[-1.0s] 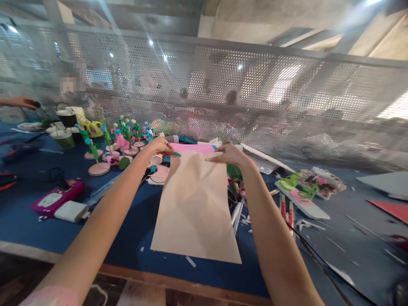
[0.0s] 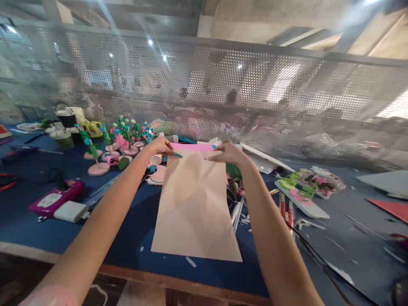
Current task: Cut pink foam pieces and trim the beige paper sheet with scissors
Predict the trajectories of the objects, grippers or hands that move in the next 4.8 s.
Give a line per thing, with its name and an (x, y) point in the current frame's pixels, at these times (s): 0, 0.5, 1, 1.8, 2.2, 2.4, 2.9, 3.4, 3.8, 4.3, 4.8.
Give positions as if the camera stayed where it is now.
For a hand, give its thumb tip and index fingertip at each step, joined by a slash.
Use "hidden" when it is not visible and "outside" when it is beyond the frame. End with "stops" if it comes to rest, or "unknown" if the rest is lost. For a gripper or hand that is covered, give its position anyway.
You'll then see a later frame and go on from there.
beige paper sheet: (196, 204) (197, 204) (196, 205) (194, 205) (196, 205) (195, 205) (194, 213) (195, 218) (194, 217) (192, 217) (190, 216)
short teal pencil: (177, 155) (176, 152) (178, 155) (179, 154) (178, 150) (179, 153) (187, 159) (194, 161) (192, 157) (189, 153) (187, 154)
left hand: (175, 157)/(173, 152) (176, 155)/(175, 151) (175, 157)/(173, 152) (174, 155)/(173, 152) (177, 152)/(176, 149) (177, 154)/(174, 149) (184, 160)/(184, 151) (191, 162)/(196, 136) (192, 159)/(194, 146) (187, 155)/(190, 155) (186, 157)/(189, 154)
right hand: (206, 160)/(212, 159) (208, 160)/(213, 158) (207, 160)/(213, 158) (206, 160)/(214, 159) (207, 160)/(215, 159) (207, 160)/(214, 159) (198, 148)/(200, 150) (189, 150)/(193, 157) (191, 149)/(193, 156) (193, 147)/(196, 159) (192, 165)/(197, 165)

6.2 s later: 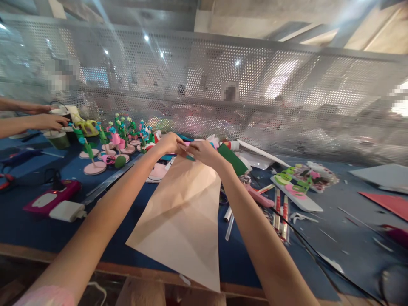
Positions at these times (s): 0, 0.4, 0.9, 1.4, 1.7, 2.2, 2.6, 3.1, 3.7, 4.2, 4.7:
beige paper sheet: (184, 213) (183, 214) (184, 216) (188, 211) (178, 217) (164, 219) stops
short teal pencil: (190, 157) (190, 158) (188, 157) (187, 154) (186, 156) (181, 162) (180, 165) (179, 161) (179, 164) stops
left hand: (187, 158)/(186, 149) (186, 158)/(188, 150) (183, 158)/(191, 154) (185, 156)/(185, 151) (182, 157)/(183, 152) (174, 161)/(178, 162) (174, 164)/(177, 165) (173, 160)/(177, 162) (175, 162)/(176, 160) stops
right hand: (184, 147)/(194, 155) (184, 147)/(191, 156) (184, 150)/(189, 157) (188, 165)/(200, 157) (182, 165)/(197, 160) (174, 176)/(188, 170) (174, 175)/(187, 173) (175, 175)/(187, 172) (174, 173)/(187, 169) (178, 157)/(185, 164) (180, 160)/(177, 164)

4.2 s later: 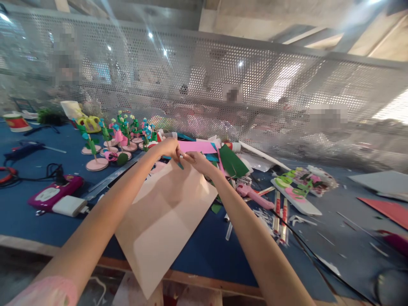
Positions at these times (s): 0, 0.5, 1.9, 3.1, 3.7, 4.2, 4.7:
beige paper sheet: (164, 216) (163, 217) (170, 215) (168, 225) stops
left hand: (178, 162)/(177, 158) (178, 161)/(178, 161) (179, 162)/(182, 160) (181, 168)/(187, 166) (184, 172)/(188, 164) (182, 171)/(185, 163) (180, 165)/(188, 163)
right hand: (180, 156)/(187, 164) (182, 159)/(178, 163) (183, 163)/(186, 164) (189, 172)/(185, 174) (189, 175)/(188, 172) (188, 174)/(185, 170) (191, 172)/(186, 169)

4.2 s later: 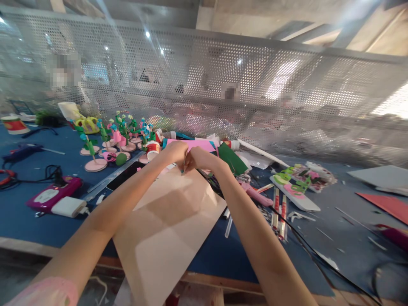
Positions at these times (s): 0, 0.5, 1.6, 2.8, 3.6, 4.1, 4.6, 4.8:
beige paper sheet: (167, 223) (169, 223) (167, 220) (165, 214) (162, 216) stops
short teal pencil: (182, 169) (185, 163) (187, 160) (187, 160) (184, 167) (184, 169) (185, 164) (185, 164)

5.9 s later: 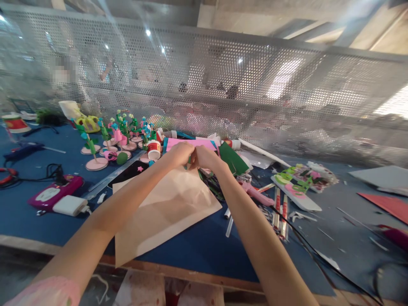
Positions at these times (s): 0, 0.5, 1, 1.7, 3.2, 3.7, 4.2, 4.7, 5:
beige paper sheet: (162, 207) (163, 204) (162, 203) (162, 204) (164, 201) (165, 203) (170, 203) stops

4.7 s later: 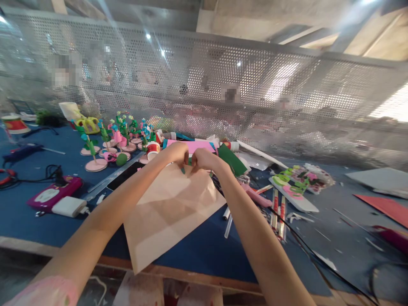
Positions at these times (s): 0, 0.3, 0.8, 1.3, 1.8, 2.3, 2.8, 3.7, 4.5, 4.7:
beige paper sheet: (171, 206) (170, 207) (170, 207) (172, 211) (168, 214) (167, 218) (173, 208) (150, 270) (175, 202) (177, 204)
short teal pencil: (184, 169) (183, 169) (181, 171) (186, 173) (185, 172) (184, 177) (187, 157) (178, 198) (179, 164) hidden
left hand: (180, 167)/(186, 164) (179, 168)/(185, 164) (178, 169)/(184, 166) (182, 171)/(188, 168) (181, 171)/(187, 169) (183, 175)/(188, 172) (190, 160)/(190, 157) (177, 198)/(180, 200) (180, 164)/(182, 166) (183, 163)/(183, 166)
right hand: (191, 175)/(192, 167) (192, 174)/(192, 168) (194, 174)/(191, 168) (194, 176)/(192, 169) (193, 177)/(192, 173) (194, 173)/(191, 175) (192, 145)/(194, 151) (192, 190)/(185, 184) (197, 169)/(189, 165) (200, 162)/(196, 160)

